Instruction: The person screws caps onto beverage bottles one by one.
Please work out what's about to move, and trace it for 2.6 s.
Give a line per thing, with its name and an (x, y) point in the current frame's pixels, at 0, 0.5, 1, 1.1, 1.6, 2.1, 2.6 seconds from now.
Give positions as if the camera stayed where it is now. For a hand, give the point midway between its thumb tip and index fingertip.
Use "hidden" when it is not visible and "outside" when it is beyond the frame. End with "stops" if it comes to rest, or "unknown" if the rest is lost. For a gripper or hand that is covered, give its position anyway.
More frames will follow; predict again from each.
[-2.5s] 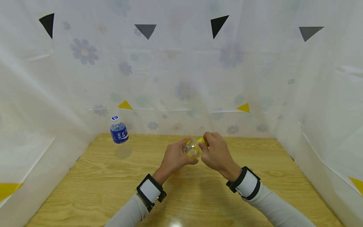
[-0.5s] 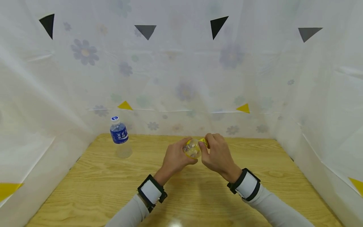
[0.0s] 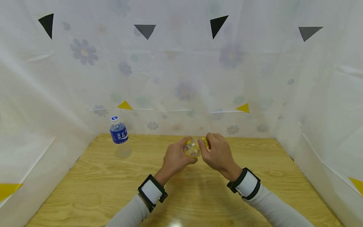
clear plastic bottle with orange-yellow label: (188, 153) (186, 152) (187, 154) (188, 154) (187, 152) (163, 136) (147, 136)
yellow bottle cap: (204, 142) (201, 143) (203, 143) (203, 143) (202, 141) (166, 116) (144, 117)
left hand: (196, 149) (196, 149) (196, 151) (197, 151) (195, 147) (168, 127) (149, 127)

